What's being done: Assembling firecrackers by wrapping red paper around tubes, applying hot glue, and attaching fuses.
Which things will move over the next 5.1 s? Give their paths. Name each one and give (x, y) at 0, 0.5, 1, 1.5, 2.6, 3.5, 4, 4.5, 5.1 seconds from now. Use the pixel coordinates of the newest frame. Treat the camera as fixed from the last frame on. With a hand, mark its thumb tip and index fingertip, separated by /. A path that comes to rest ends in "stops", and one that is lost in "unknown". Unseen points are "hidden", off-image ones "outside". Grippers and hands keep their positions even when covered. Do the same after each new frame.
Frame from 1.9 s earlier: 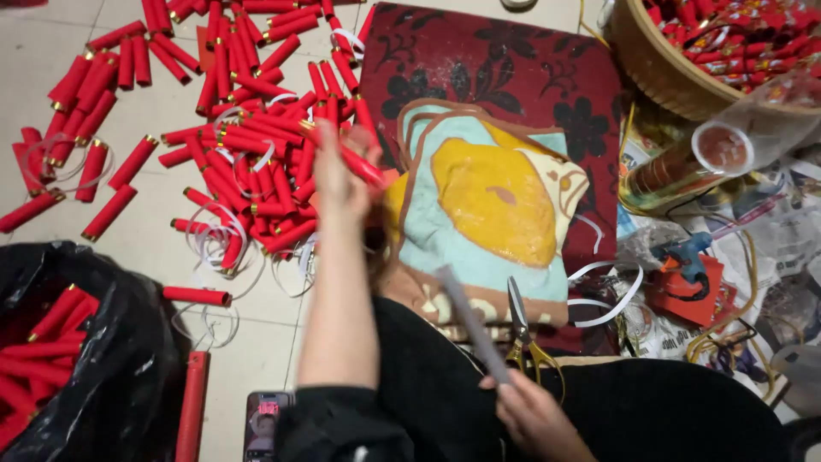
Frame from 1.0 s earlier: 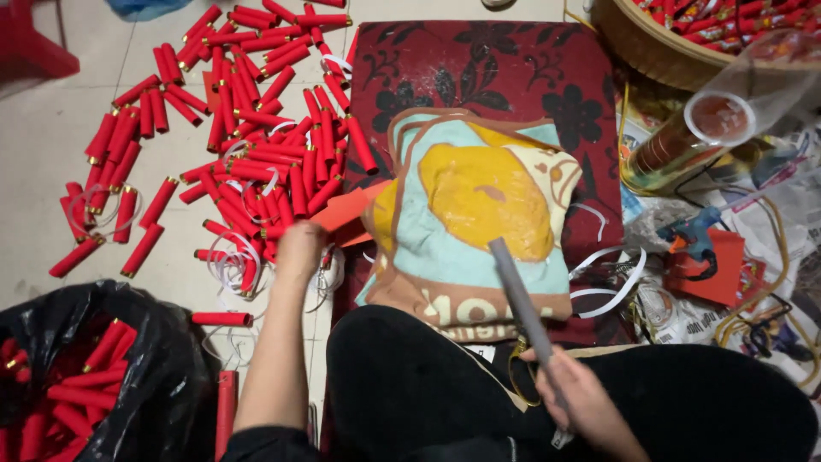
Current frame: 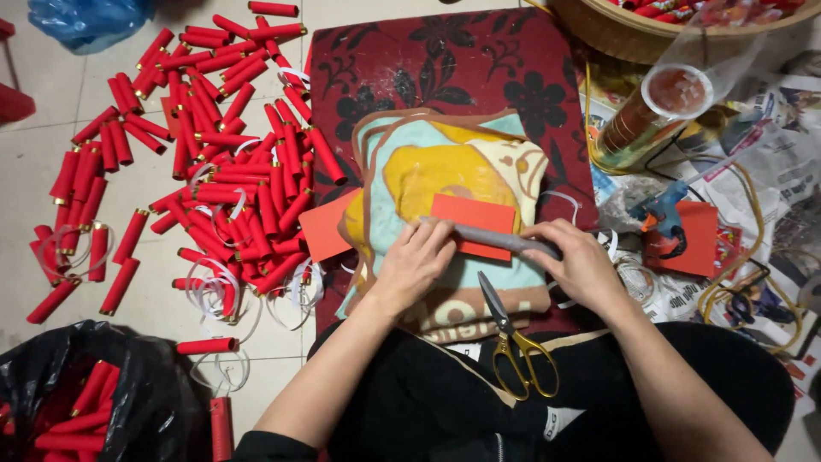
left hand: (455, 244)/(446, 251) (447, 229)/(443, 224) (470, 232)/(477, 223) (466, 235)/(471, 228) (437, 256)/(433, 241) (439, 253)/(435, 242) (439, 254)/(434, 242) (444, 251)/(434, 244) (452, 253)/(457, 228)
right hand: (525, 256)/(520, 235) (513, 245)/(509, 226) (513, 244)/(517, 225) (527, 238)/(523, 223) (483, 245)/(483, 232) (529, 242)/(525, 226) (486, 251)/(484, 235) (486, 249)/(486, 237) (486, 243)/(489, 233)

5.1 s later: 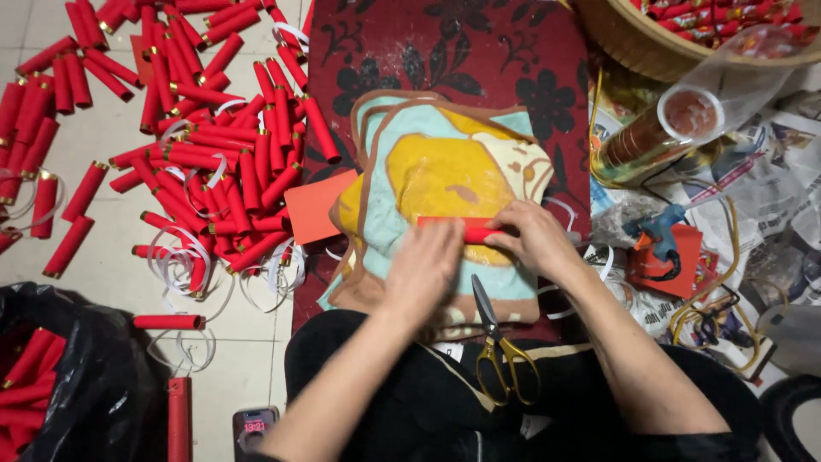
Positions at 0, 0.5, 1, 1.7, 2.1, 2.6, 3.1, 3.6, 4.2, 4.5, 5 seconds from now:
grey rolling rod: (495, 235) (497, 231) (494, 227) (484, 221) (490, 225) (491, 226) (495, 223) (496, 219) (517, 230) (536, 247) (547, 231)
red wrapping paper: (462, 230) (462, 227) (460, 225) (446, 222) (458, 224) (459, 223) (462, 222) (465, 217) (477, 226) (506, 239) (525, 209)
blue hot glue gun: (658, 227) (658, 227) (701, 202) (479, 217) (544, 224) (581, 220) (656, 218) (656, 229) stops
left hand: (454, 252)/(462, 227) (454, 261)/(463, 220) (452, 270)/(461, 222) (452, 267)/(457, 229) (452, 270)/(459, 229) (451, 268)/(459, 223) (461, 250)/(458, 210) (458, 241)/(460, 209) (437, 239)/(428, 179) (435, 238)/(424, 179) (475, 243)/(464, 191)
right hand: (488, 244)/(491, 233) (671, 210)/(701, 218) (690, 233)/(704, 210) (483, 239)/(491, 220) (548, 248)/(563, 225) (579, 241)/(584, 251) (660, 224)/(700, 212) (474, 230)/(472, 216) (496, 237)/(496, 228) (526, 255)/(525, 244) (536, 239)/(535, 212)

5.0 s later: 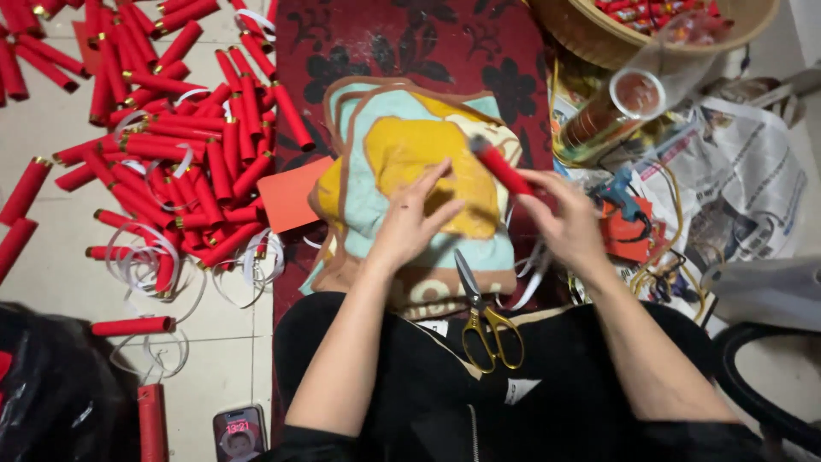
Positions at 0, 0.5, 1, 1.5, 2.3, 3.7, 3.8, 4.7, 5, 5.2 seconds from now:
grey rolling rod: (529, 193) (397, 173) (434, 217) (426, 211) (309, 230) (454, 207) (453, 207) (441, 210) (445, 244) (449, 255)
red wrapping paper: (508, 173) (373, 151) (442, 182) (422, 169) (292, 188) (459, 192) (458, 192) (446, 192) (449, 231) (454, 240)
gold tape strip with white backing: (531, 280) (531, 280) (509, 223) (472, 218) (526, 235) (487, 191) (486, 191) (483, 183) (485, 187) (490, 194)
left hand: (464, 207)/(451, 159) (379, 152)/(385, 140) (474, 203)/(468, 194) (454, 182)/(444, 183) (257, 144)/(301, 155) (465, 188)/(476, 170) (464, 187)/(476, 171) (456, 187)/(454, 162) (451, 185)/(458, 172) (462, 198)/(467, 184)
right hand: (519, 201)/(517, 176) (558, 247)/(552, 259) (496, 181)/(496, 193) (480, 252)/(475, 246) (527, 228)/(527, 222) (488, 199)/(487, 198) (488, 200)/(487, 199) (489, 192)/(500, 199) (496, 198)/(503, 204) (500, 207)/(504, 211)

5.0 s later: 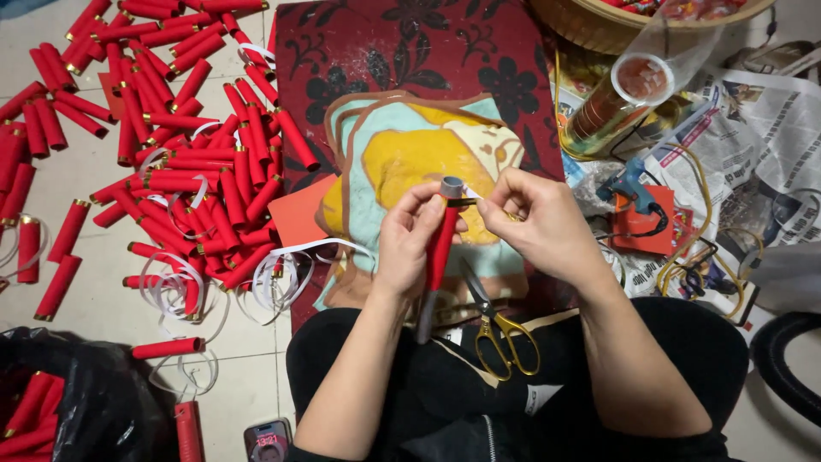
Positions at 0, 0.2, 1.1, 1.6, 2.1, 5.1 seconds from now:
grey rolling rod: (437, 259) (443, 270) (448, 262) (459, 275) (457, 285) hidden
red wrapping paper: (441, 246) (447, 255) (450, 252) (461, 260) (458, 257) hidden
gold tape strip with white backing: (467, 201) (471, 208) (474, 214) (476, 217) (472, 207) hidden
left hand: (438, 200)/(445, 186) (450, 213)/(456, 197) (450, 207)/(456, 198) (460, 210)/(475, 208) (452, 201)/(478, 194) unknown

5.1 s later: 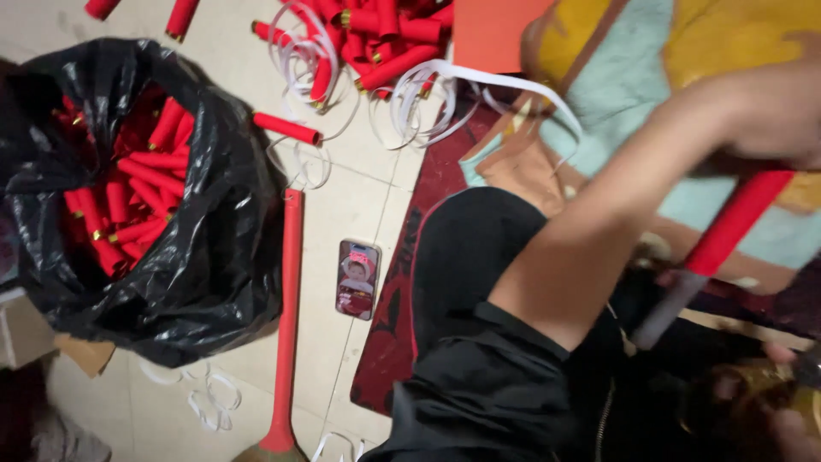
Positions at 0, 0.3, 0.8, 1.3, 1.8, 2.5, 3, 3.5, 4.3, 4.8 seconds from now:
grey rolling rod: hidden (706, 241) (706, 247) (704, 252) (745, 212) (691, 306) (705, 287) (675, 329) (726, 315) (712, 314)
red wrapping paper: hidden (720, 222) (720, 225) (720, 231) (758, 192) (714, 277) (728, 247) (728, 200) hidden hidden
gold-handled scissors: hidden (744, 328) (743, 271) (736, 266) (709, 348) (620, 332) stops
gold tape strip with white backing: hidden outside (820, 172) outside stops

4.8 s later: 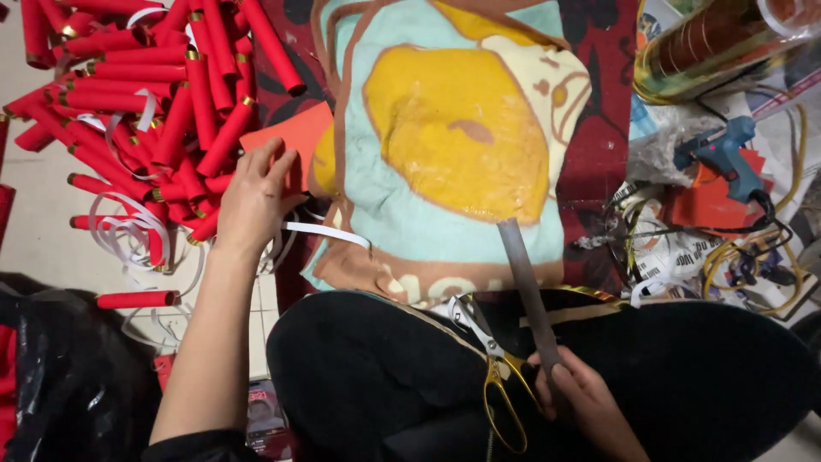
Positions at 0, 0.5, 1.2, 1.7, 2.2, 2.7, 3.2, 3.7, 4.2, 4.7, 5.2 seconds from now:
grey rolling rod: (534, 312) (529, 309) (571, 172) (530, 206) (537, 189) (552, 193) (545, 196) (531, 194) (537, 184) (538, 188) (540, 181)
red wrapping paper: (289, 144) (287, 139) (497, 188) (514, 174) (511, 174) (516, 188) (501, 200) (490, 195) (503, 190) (498, 199) (494, 189)
left hand: (300, 197)/(290, 153) (281, 189)/(287, 172) (460, 202)/(455, 211) (471, 198)/(469, 196) (493, 182)/(491, 178) (484, 194)/(486, 190) (455, 208)/(452, 197) (449, 209)/(447, 193) (457, 200)/(453, 184) (505, 244)/(504, 196) (498, 229)/(502, 181)
right hand: (551, 363)/(528, 362) (549, 361)/(525, 360) (637, 220)/(632, 181) (574, 214)/(551, 196) (575, 182)/(566, 183) (573, 187)/(572, 180) (512, 208)/(516, 190) (510, 209)/(516, 188) (515, 201)/(520, 186) (518, 198)/(522, 176) (783, 136)/(811, 175)

